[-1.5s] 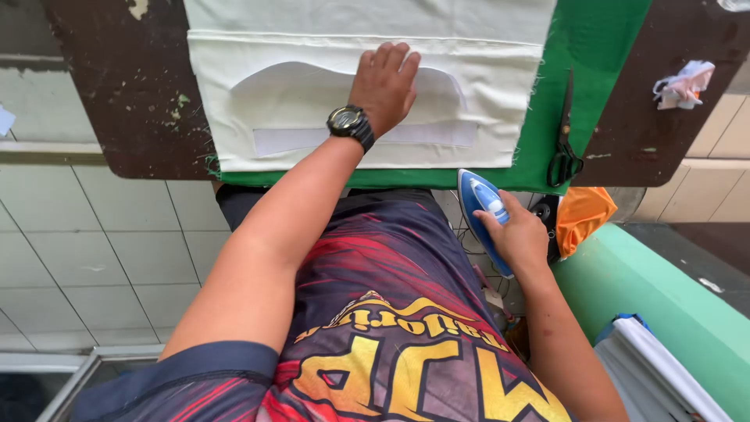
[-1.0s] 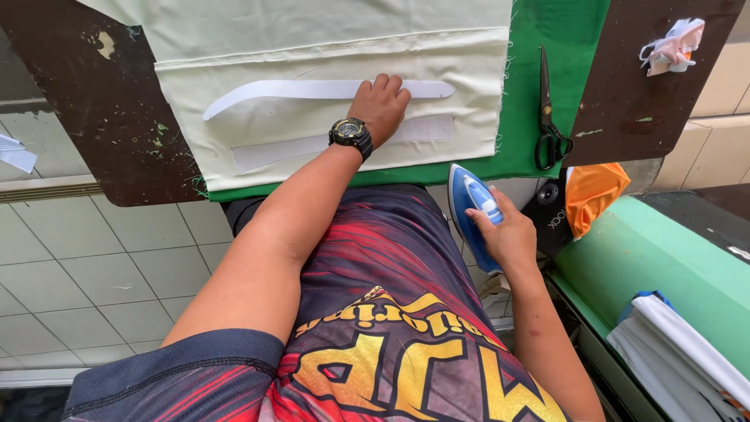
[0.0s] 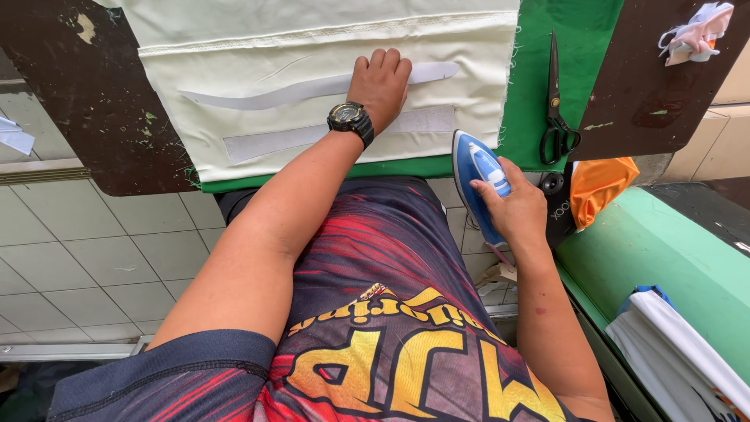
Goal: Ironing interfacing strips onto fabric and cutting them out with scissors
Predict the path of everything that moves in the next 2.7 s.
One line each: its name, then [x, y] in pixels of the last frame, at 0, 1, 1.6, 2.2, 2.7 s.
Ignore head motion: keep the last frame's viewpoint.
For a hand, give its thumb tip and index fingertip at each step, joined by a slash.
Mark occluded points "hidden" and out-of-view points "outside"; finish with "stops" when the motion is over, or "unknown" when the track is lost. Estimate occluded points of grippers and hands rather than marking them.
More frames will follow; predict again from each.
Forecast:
blue and white clothes iron: [483, 185] [465, 98] [521, 120] [467, 93] [440, 83]
left hand: [403, 82]/[402, 68] [413, 120]/[408, 69] [419, 121]/[412, 68] [404, 120]/[389, 67] [350, 104]/[324, 64]
right hand: [475, 181]/[499, 160] [455, 102]/[476, 68] [513, 117]/[546, 92] [451, 105]/[466, 69] [416, 106]/[422, 66]

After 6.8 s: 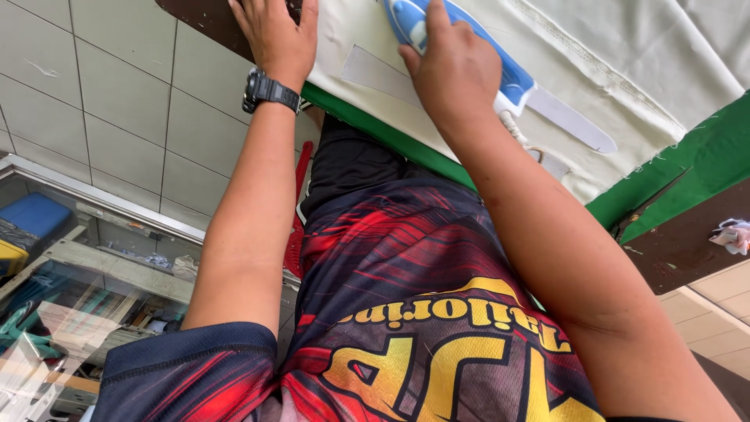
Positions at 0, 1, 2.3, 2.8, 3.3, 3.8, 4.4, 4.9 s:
blue and white clothes iron: [463, 49] [544, 103] [603, 154] [571, 125] [539, 97] [542, 100] [548, 93] [553, 99]
left hand: outside [437, 23]/outside outside outside [573, 178]/[618, 146] [445, 74]/[441, 32] outside unknown
right hand: [403, 51]/[436, 8] [494, 104]/[529, 73] [568, 159]/[603, 130] [527, 128]/[561, 97] [507, 107]/[522, 63] [497, 105]/[529, 67] [493, 95]/[526, 61] [505, 98]/[532, 63]

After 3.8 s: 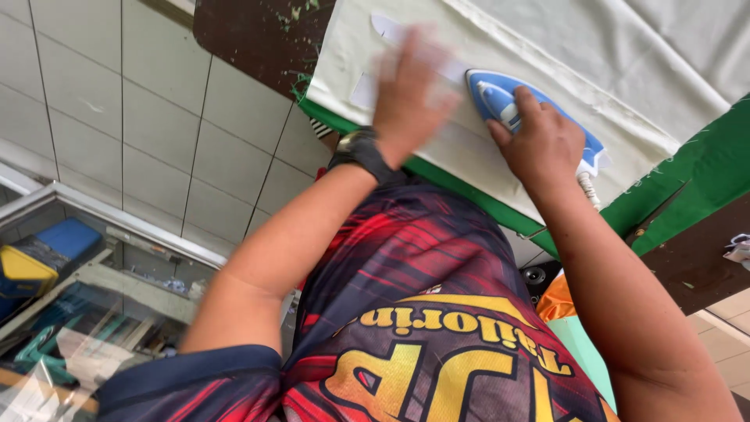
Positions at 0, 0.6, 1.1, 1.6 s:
left hand: [442, 99]/[436, 63] outside unknown

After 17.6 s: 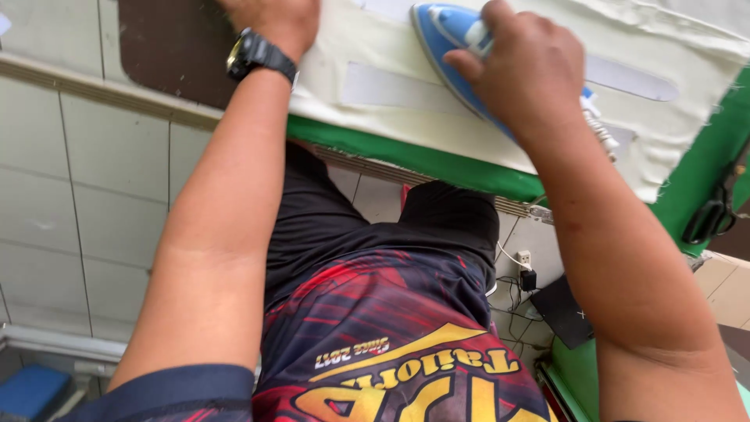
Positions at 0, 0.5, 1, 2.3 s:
blue and white clothes iron: [495, 70] [436, 25] [443, 28] outside
right hand: [452, 56]/[493, 36] [380, 13]/outside [389, 23]/outside outside

